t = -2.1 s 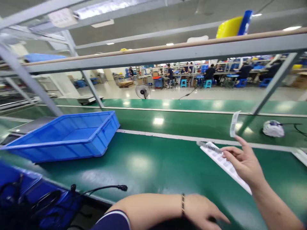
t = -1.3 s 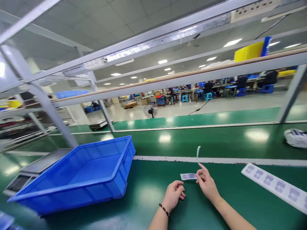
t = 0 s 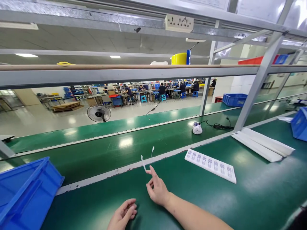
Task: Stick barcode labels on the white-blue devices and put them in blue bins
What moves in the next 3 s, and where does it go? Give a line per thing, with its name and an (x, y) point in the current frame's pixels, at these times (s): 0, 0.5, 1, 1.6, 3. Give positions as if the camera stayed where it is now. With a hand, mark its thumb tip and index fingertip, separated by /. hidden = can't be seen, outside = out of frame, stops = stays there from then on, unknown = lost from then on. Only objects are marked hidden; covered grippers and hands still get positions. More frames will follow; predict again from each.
white-blue device with black cord: (197, 128) (197, 128) (197, 128) (197, 128) (163, 138)
barcode label: (143, 163) (142, 166) (145, 163) (147, 164) (169, 121)
barcode label: (152, 153) (149, 154) (154, 155) (156, 154) (166, 116)
right hand: (149, 185)/(151, 167) (149, 186)/(149, 168) (150, 185)/(152, 166) (148, 185)/(154, 165) (167, 130)/(168, 121)

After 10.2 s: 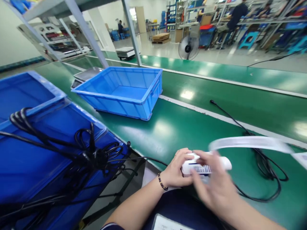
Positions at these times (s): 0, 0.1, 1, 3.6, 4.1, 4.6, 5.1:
white-blue device with black cord: (204, 164) (205, 164) (202, 163) outside outside outside hidden
barcode label: (249, 142) (190, 137) (238, 133) hidden hidden outside (60, 123)
bundle of black power cords: (89, 160) (89, 160) (89, 160) (89, 160) (89, 160) (89, 160) (38, 180)
left hand: (196, 180)/(195, 158) (196, 176)/(193, 155) (196, 180)/(194, 155) outside outside outside outside
right hand: (195, 171)/(195, 153) (172, 174)/(173, 151) (212, 172)/(214, 151) outside unknown

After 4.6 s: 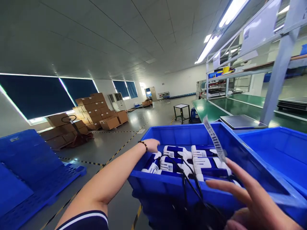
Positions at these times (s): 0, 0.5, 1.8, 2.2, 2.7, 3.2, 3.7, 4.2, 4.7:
barcode label: (241, 172) hidden outside outside outside hidden outside outside hidden
bundle of black power cords: (199, 201) outside (177, 229) (195, 215) (209, 225) outside outside outside outside
left hand: (159, 150)/(161, 143) outside outside outside outside outside outside outside outside

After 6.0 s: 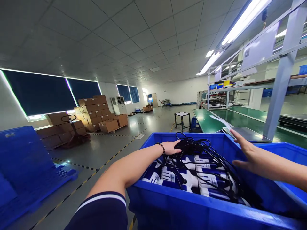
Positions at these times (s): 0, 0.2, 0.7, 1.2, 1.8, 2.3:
barcode label: (221, 121) (229, 133) (292, 161) outside outside outside
bundle of black power cords: (199, 152) (200, 152) (201, 153) (199, 160) stops
empty blue bin: (290, 166) (290, 166) (290, 166) outside outside outside
blue bin filled with devices: (201, 179) (201, 179) (201, 179) (201, 179) (188, 199) (203, 194)
right hand: (232, 158)/(231, 131) (242, 178)/(242, 145) (260, 183)/(274, 150) outside outside outside

